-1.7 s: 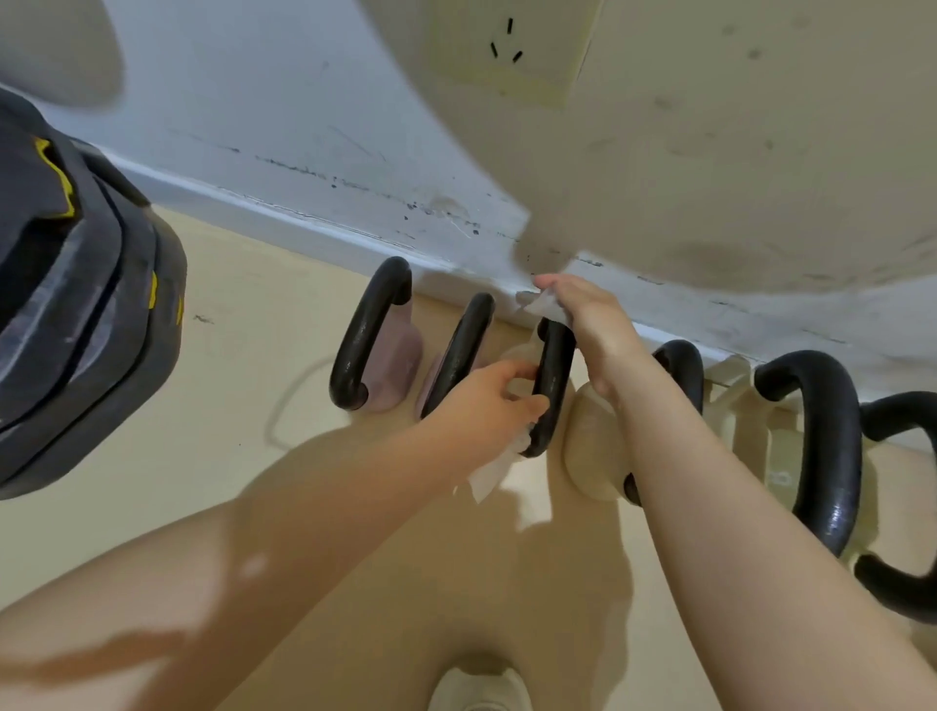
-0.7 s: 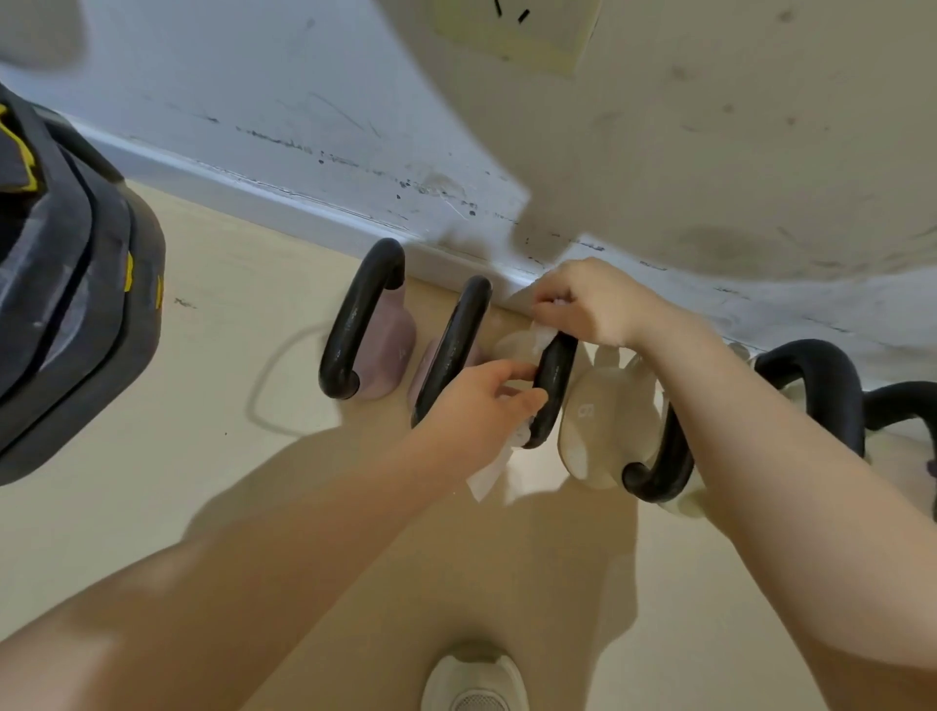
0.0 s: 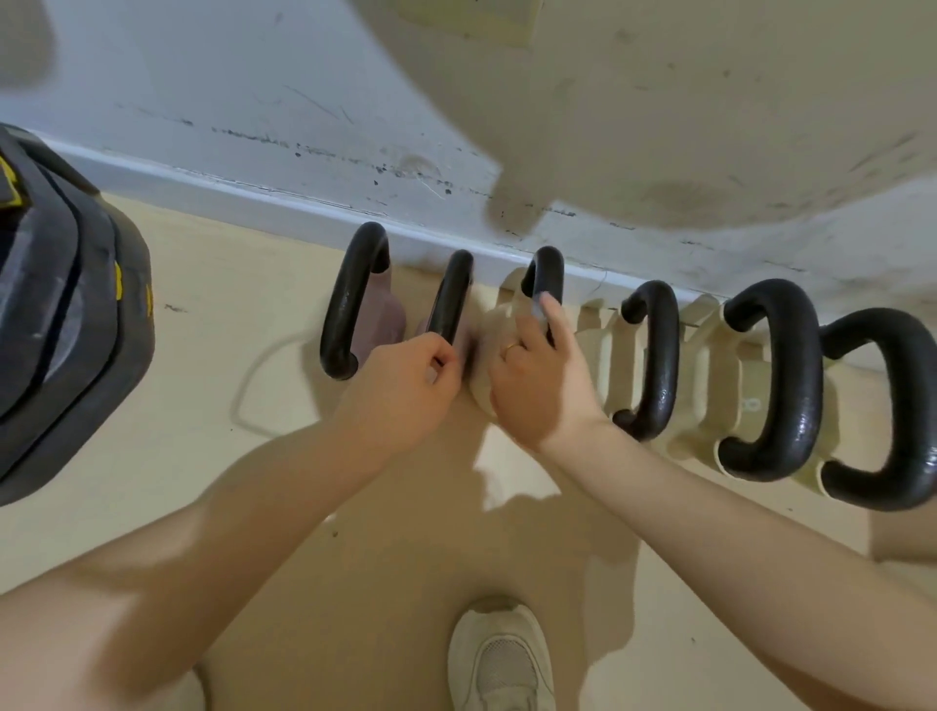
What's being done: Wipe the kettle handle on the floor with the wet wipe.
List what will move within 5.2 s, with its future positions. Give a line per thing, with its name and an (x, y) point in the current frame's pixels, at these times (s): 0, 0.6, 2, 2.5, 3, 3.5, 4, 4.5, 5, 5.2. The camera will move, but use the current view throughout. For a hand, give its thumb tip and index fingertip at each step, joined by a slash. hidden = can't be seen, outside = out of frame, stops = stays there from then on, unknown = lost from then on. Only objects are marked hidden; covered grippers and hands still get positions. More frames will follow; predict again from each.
white wet wipe: (516, 311) (511, 326) (529, 377) (545, 273) (530, 285) (538, 281) (534, 290) (530, 298) (525, 307) (528, 324)
white wet wipe: hidden hidden (470, 418) (470, 404) (488, 394) (491, 396) (483, 399) (429, 428) (477, 431) (465, 425)
left hand: (455, 352)/(457, 361) (458, 326)/(457, 360) (513, 343)/(529, 364) (493, 293)/(527, 358) (540, 321)/(542, 307) (546, 326)/(547, 299) (538, 331)/(534, 302) (485, 360)/(498, 365) (519, 362)/(532, 338) (500, 379)/(535, 352)
right hand: (513, 375)/(523, 382) (513, 351)/(536, 287) (516, 372)/(522, 358) (532, 276)/(533, 266) (566, 250)/(544, 272) (540, 261)/(551, 244) (502, 231)/(518, 286) (471, 299)/(527, 334) (531, 272)/(547, 247) (517, 336)/(512, 308)

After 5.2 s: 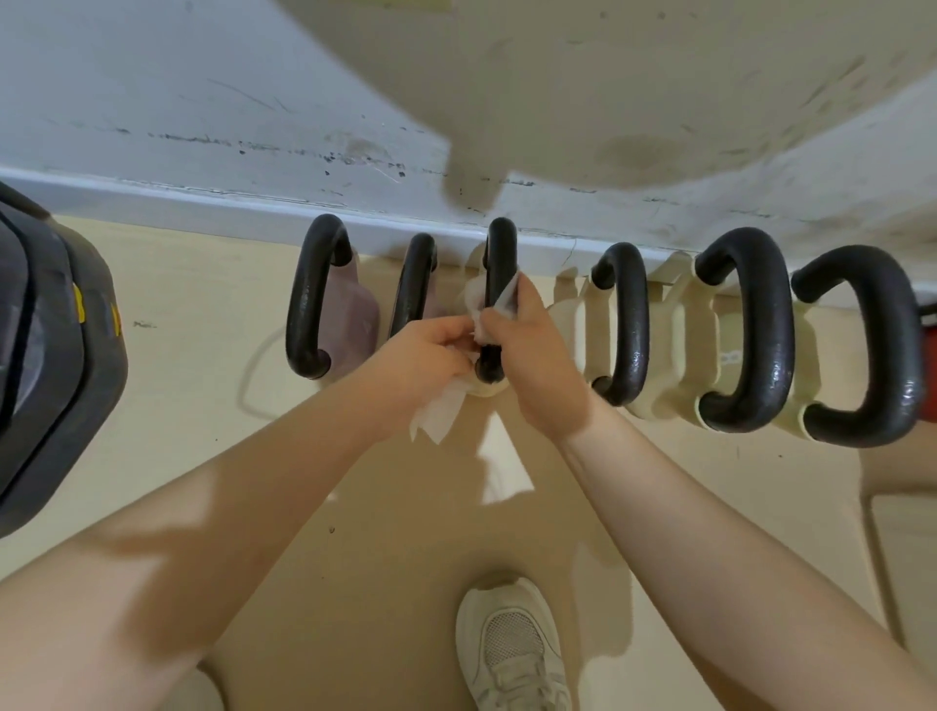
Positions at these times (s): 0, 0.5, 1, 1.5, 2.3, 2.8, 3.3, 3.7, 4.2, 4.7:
white wet wipe: (493, 302) (498, 356) (500, 336) (506, 278) (494, 246) (487, 227) (512, 267) (535, 303) (568, 354) (759, 299)
white wet wipe: (441, 410) (409, 371) (416, 391) (418, 408) (455, 412) (451, 417) (447, 422) (444, 426) (459, 420) (581, 437)
left hand: (471, 361)/(505, 330) (437, 306)/(468, 300) (441, 335)/(477, 335) (453, 346)/(478, 330) (517, 339)/(511, 316) (524, 351)/(507, 331) (508, 377)/(508, 348) (460, 351)/(474, 348) (484, 351)/(503, 377) (639, 358)/(621, 327)
right hand: (484, 315)/(477, 287) (472, 353)/(489, 350) (477, 324)/(489, 345) (484, 301)/(526, 238) (474, 247)/(482, 274) (492, 197)/(483, 240) (485, 363)/(481, 327) (474, 367)/(470, 337) (606, 325)/(554, 335) (778, 297)/(768, 275)

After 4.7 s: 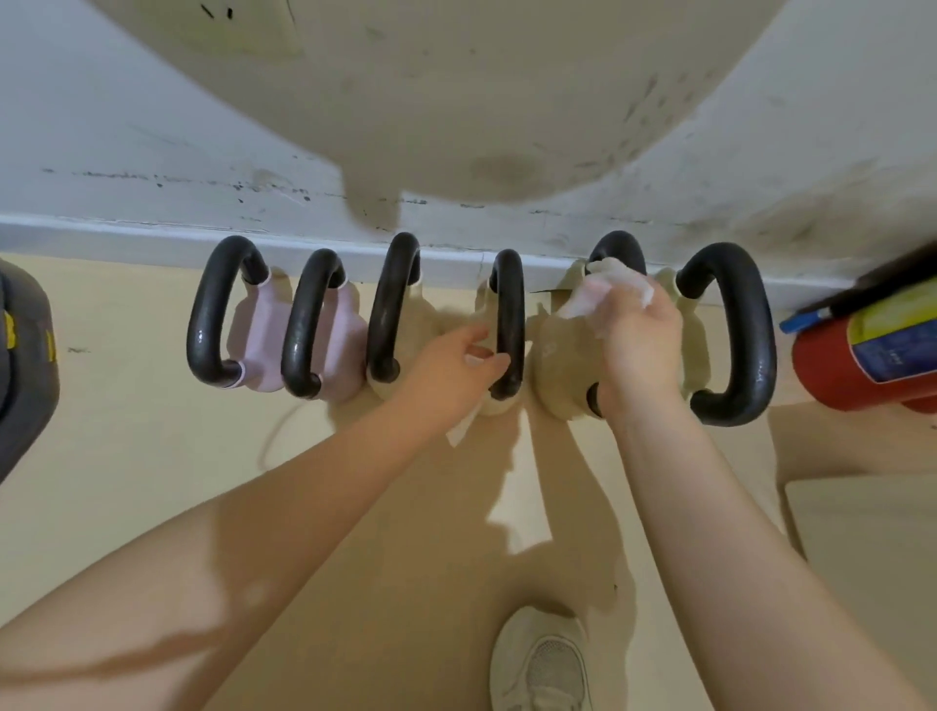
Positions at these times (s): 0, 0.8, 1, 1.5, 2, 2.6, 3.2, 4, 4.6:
white wet wipe: (603, 287) (505, 301) (505, 272) (483, 276) (479, 280) (491, 258) (506, 285) (504, 393) (514, 304)
white wet wipe: (464, 425) (479, 417) (476, 416) (478, 419) (479, 419) (479, 419) (468, 411) (459, 412) (439, 391)
left hand: (508, 347)/(500, 323) (520, 348)/(515, 339) (522, 347)/(519, 338) (517, 349)/(516, 337) (517, 351)/(515, 338) (519, 350)/(520, 335) (517, 354)/(517, 334) (503, 356)/(510, 340) (468, 309)/(477, 299)
right hand: (619, 284)/(605, 265) (504, 302)/(507, 285) (500, 273)/(517, 243) (494, 254)/(471, 248) (500, 278)/(507, 291) (488, 248)/(473, 254) (519, 274)/(496, 277) (490, 389)/(497, 343) (493, 365)/(484, 339)

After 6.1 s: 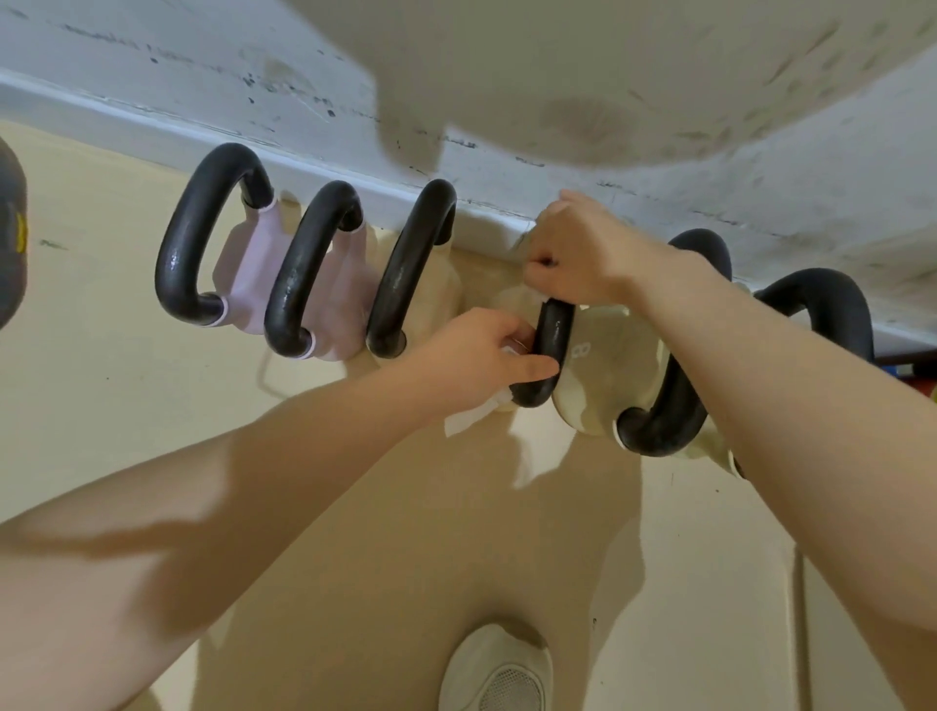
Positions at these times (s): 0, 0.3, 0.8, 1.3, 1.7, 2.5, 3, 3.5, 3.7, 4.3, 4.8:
white wet wipe: (524, 246) (538, 229) (511, 269) (520, 296) (558, 335) outside hidden hidden hidden hidden hidden
white wet wipe: (474, 415) (473, 419) (467, 416) (466, 422) (469, 428) (726, 566) outside outside outside (752, 480) (691, 437)
left hand: (557, 359)/(552, 349) (551, 355)/(551, 352) (550, 358)/(552, 349) (544, 357)/(545, 358) (545, 353)/(505, 320) (929, 493)/(875, 509) unknown
right hand: (528, 252)/(562, 269) (534, 230)/(531, 244) (575, 244)/(530, 252) (561, 261)/(523, 280) (544, 338)/(519, 344) (892, 515)/outside unknown

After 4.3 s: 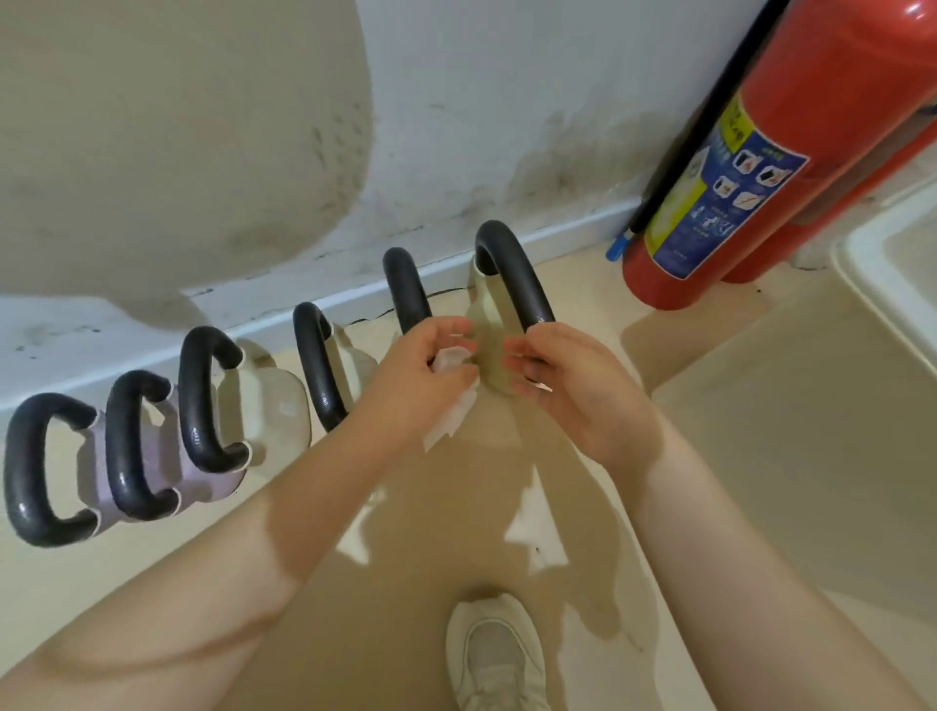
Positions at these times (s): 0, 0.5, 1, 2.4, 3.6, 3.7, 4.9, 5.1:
white wet wipe: (451, 396) (401, 395) (425, 374) (421, 319) (422, 338) (407, 334) (422, 403) (433, 365)
left hand: (481, 357)/(483, 318) (385, 344)/(410, 308) (403, 365)/(411, 347) (416, 336)/(404, 303) (399, 335)/(414, 342) (388, 333)/(400, 349) (410, 330)/(415, 328) (412, 328)/(417, 330)
right hand: (519, 336)/(514, 342) (399, 365)/(382, 376) (419, 333)/(402, 353) (420, 295)/(417, 285) (398, 342)/(414, 332) (388, 328)/(411, 322) (392, 406)/(408, 377) (410, 358)/(416, 336)

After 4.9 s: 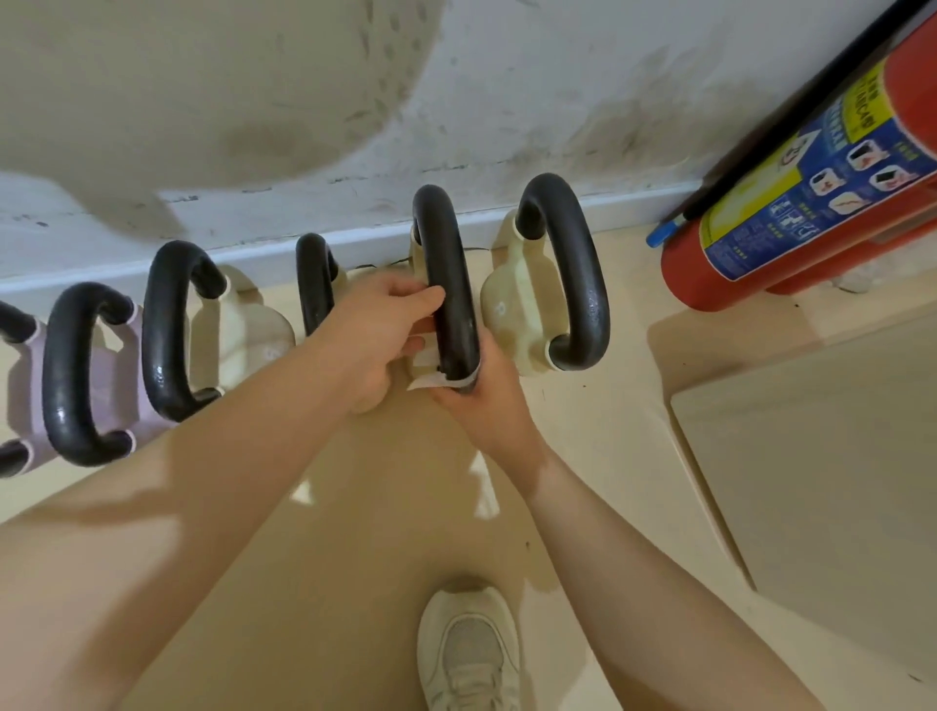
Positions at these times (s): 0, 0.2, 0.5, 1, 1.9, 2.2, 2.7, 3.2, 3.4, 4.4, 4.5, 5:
white wet wipe: (444, 378) (462, 336) (424, 338) (441, 322) (472, 293) (452, 269) (452, 181) (379, 225) (391, 238) (460, 312) (459, 338) (665, 353)
left hand: (442, 289)/(445, 287) (445, 287)/(449, 290) (432, 300)/(438, 296) (391, 262)/(432, 293) (388, 265)/(433, 280) (425, 291)/(445, 263) (468, 276)/(429, 215) (444, 291)/(410, 257) (399, 301)/(382, 273) (424, 292)/(462, 309) (431, 289)/(468, 309) (576, 289)/(569, 265)
right hand: (407, 376)/(431, 345) (438, 323)/(446, 297) (418, 332)/(430, 266) (447, 394)/(432, 367) (440, 293)/(450, 269) (439, 255)/(460, 242) (440, 178)/(413, 220) (382, 202)/(416, 236) (385, 219)/(405, 235) (433, 323)/(449, 293) (450, 345)/(448, 308) (685, 349)/(668, 325)

